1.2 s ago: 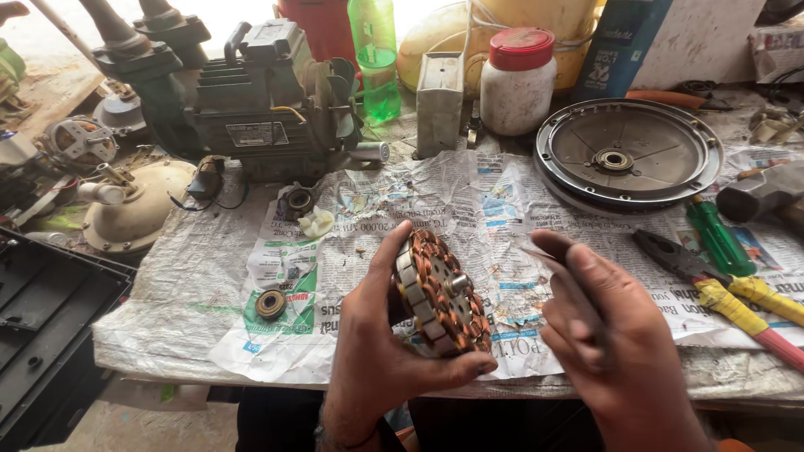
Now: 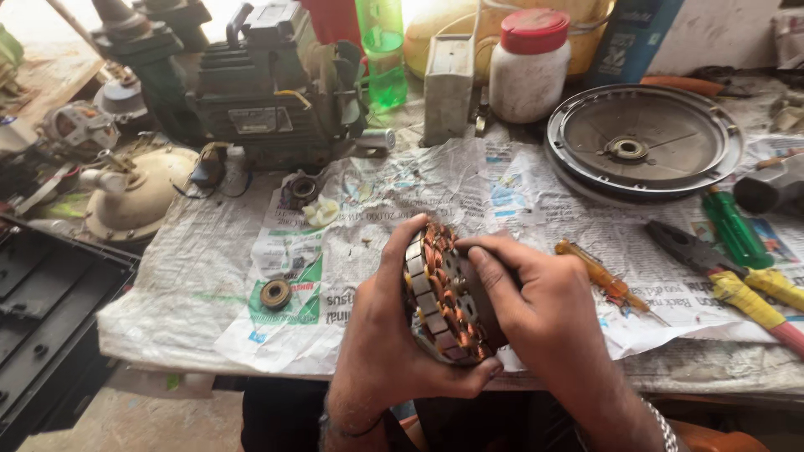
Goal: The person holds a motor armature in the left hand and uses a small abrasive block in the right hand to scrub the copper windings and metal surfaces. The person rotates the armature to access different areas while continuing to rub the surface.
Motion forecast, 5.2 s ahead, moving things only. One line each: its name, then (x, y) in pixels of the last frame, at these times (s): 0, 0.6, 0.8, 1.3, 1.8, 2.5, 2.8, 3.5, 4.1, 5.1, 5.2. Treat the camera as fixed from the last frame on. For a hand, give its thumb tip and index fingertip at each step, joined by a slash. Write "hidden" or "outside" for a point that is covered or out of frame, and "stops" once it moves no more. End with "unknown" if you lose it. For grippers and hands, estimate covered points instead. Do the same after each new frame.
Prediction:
dark brown abrasive sandpaper piece: (485, 301) (486, 302) (490, 300) (501, 302) (490, 294) (500, 303) (498, 304) (488, 290) (488, 301) (499, 305) (488, 293)
left hand: (494, 363)/(422, 214) (494, 363)/(420, 212) (496, 362)/(426, 207) (491, 364)/(426, 212) (489, 359)/(422, 211) (489, 362)/(421, 208) (489, 363)/(420, 207) (487, 355)/(418, 202) (483, 355)/(412, 209) (484, 353)/(419, 205) (483, 348)/(421, 205)

